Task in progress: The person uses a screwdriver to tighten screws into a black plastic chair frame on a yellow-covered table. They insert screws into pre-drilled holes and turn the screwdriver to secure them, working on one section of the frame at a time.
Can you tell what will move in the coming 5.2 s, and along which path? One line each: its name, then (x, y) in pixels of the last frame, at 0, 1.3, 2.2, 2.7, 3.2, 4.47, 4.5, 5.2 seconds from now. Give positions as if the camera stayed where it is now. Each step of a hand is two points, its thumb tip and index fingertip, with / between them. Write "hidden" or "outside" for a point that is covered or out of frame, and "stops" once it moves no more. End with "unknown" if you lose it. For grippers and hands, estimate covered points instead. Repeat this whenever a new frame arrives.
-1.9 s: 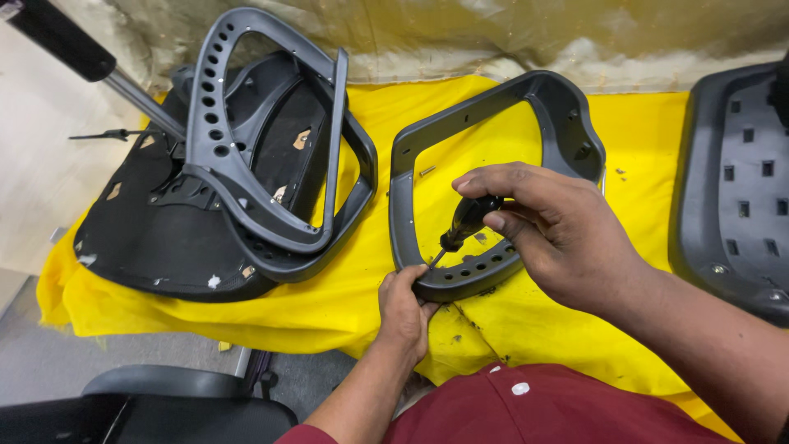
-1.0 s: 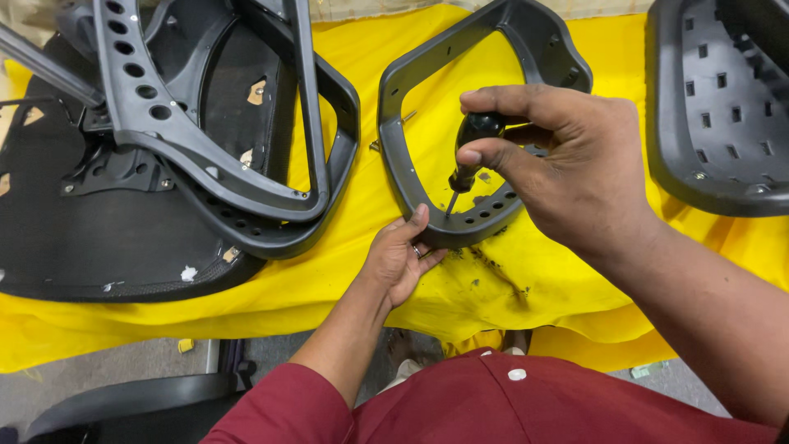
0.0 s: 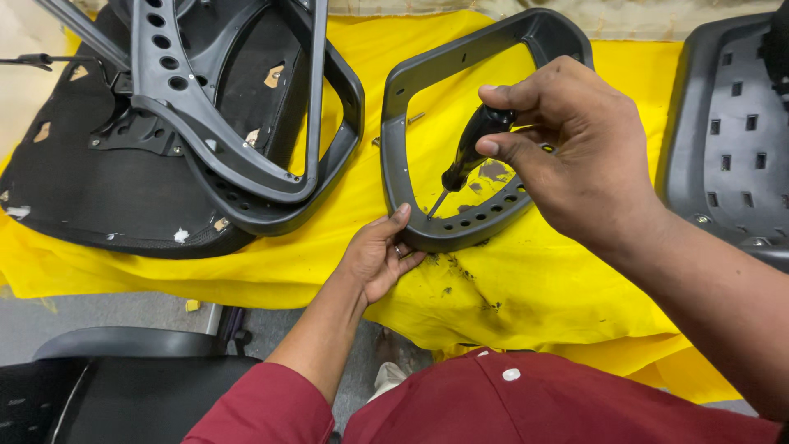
black-handled screwdriver: (466, 158) (600, 164) (545, 123) (542, 120) (509, 98) (413, 147) stops
small metal screw: hidden hidden (614, 106) (617, 95) hidden hidden hidden (497, 183)
left hand: (403, 207)/(419, 214) (385, 192)/(358, 190) (556, 136)/(533, 148) (553, 130)/(531, 144) (522, 112)/(506, 126) (425, 146)/(430, 172) (426, 146)/(430, 172) (434, 145)/(430, 175)
right hand: (490, 141)/(493, 102) (697, 109)/(690, 100) (617, 108)/(619, 103) (617, 98)/(622, 98) (618, 98)/(623, 100) (501, 179)/(501, 180) (501, 181)/(502, 182) (499, 181)/(496, 179)

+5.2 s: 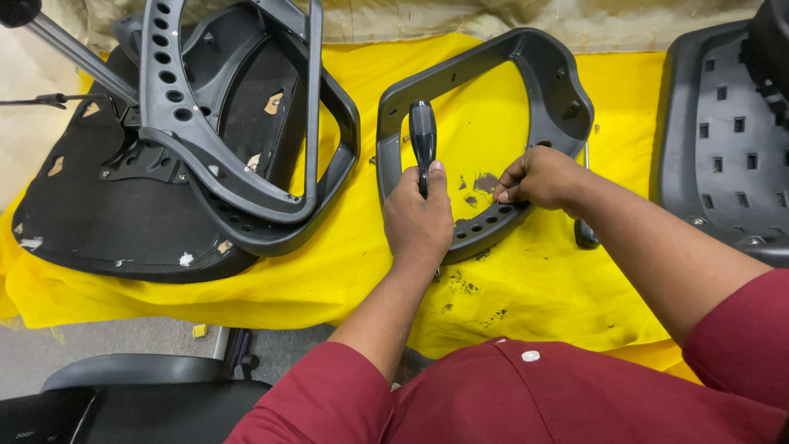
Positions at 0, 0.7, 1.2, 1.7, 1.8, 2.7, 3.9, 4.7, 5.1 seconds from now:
black-handled screwdriver: (424, 163) (434, 164) (521, 134) (558, 120) (558, 122) (559, 126) (570, 129) stops
left hand: (439, 163)/(434, 191) (447, 171)/(441, 192) (499, 180)/(484, 152) (482, 208)/(476, 206) (483, 209)/(474, 207) (487, 201)/(485, 204) (492, 204)/(491, 202) (485, 199)/(485, 202) (486, 194)/(482, 201)
right hand: (499, 199)/(496, 197) (501, 175)/(493, 183) (525, 116)/(555, 69) (562, 105)/(622, 35) (559, 106)/(617, 36) (560, 109)/(613, 45) (580, 110)/(646, 49) (581, 113)/(644, 57) (586, 115)/(649, 66)

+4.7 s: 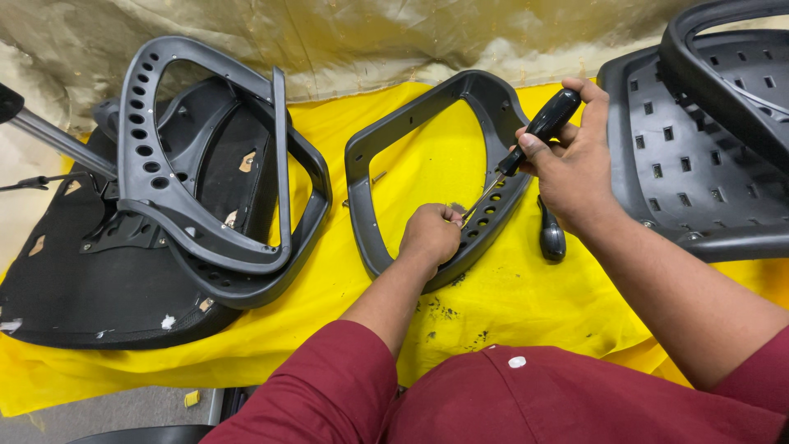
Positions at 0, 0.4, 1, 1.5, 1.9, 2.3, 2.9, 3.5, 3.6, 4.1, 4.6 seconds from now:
black-handled screwdriver: (518, 155) (522, 157) (517, 158) (518, 155) (522, 153) (521, 153) (525, 157) (525, 155) (519, 156) (512, 158) (499, 154)
right hand: (524, 140)/(567, 88) (529, 141)/(573, 95) (522, 141)/(565, 92) (530, 142)/(567, 89) (536, 138)/(577, 89) (537, 139)/(579, 90) (536, 142)/(581, 100) (532, 140)/(574, 90) (527, 142)/(570, 89) (518, 144)/(553, 85) (503, 133)/(523, 80)

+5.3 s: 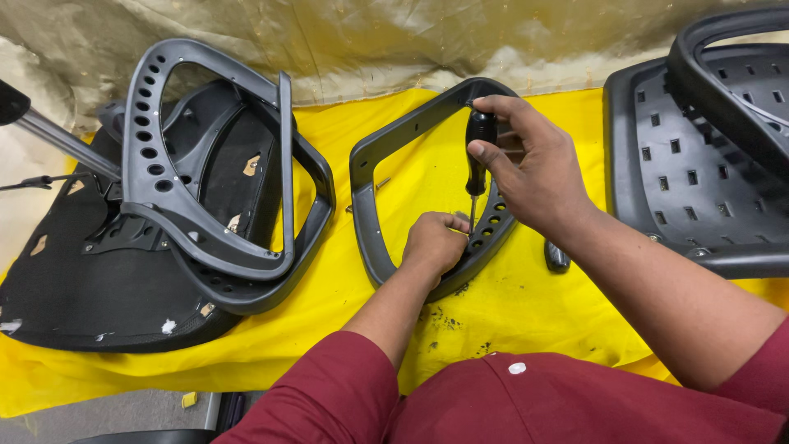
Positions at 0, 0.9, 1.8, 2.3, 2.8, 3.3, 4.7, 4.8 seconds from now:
black-handled screwdriver: (477, 170) (471, 175) (467, 171) (469, 167) (469, 175) (469, 178) (470, 183) (471, 185)
left hand: (460, 242)/(467, 236) (466, 239)/(468, 235) (461, 225)/(461, 231) (461, 223)/(454, 232) (507, 259)/(461, 221) (498, 265)/(460, 221) stops
right hand: (476, 146)/(480, 106) (467, 137)/(477, 116) (471, 136)/(461, 119) (468, 131)/(471, 118) (460, 136)/(468, 119) (464, 140)/(470, 121) (468, 144)/(469, 128) (461, 149)/(475, 134)

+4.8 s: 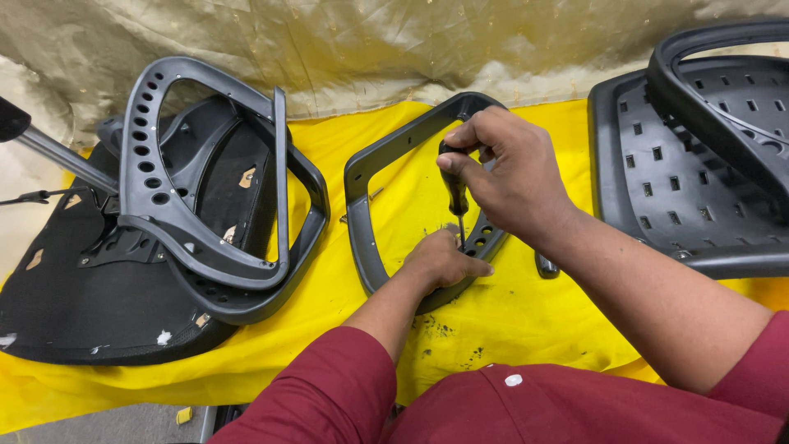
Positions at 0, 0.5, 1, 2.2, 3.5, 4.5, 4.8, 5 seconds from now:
right hand: (448, 159)/(461, 145) (462, 156)/(467, 143) (457, 158)/(462, 148) (450, 157)/(453, 145) (452, 154)/(447, 140) (469, 141)/(476, 133) (466, 145)/(477, 134) (461, 158)/(486, 149)

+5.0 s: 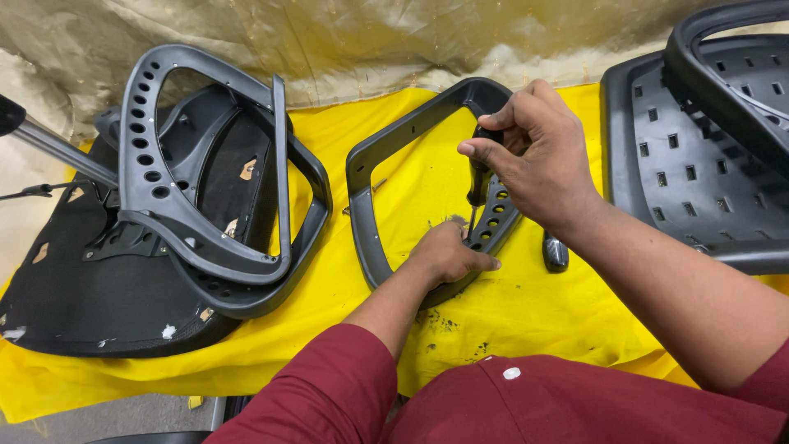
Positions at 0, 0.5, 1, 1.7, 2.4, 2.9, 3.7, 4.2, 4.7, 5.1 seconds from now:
black-handled screwdriver: (478, 185) (477, 180) (479, 178) (480, 182) (476, 180) (476, 180) (471, 178) (468, 179) (484, 171) (575, 212)
right hand: (469, 145)/(494, 135) (472, 135)/(484, 121) (479, 137)/(491, 118) (478, 139)/(495, 122) (480, 145)/(484, 122) (478, 148)/(484, 121) (473, 154)/(484, 117) (467, 153)/(482, 122) (488, 144)/(507, 106) (602, 149)/(604, 142)

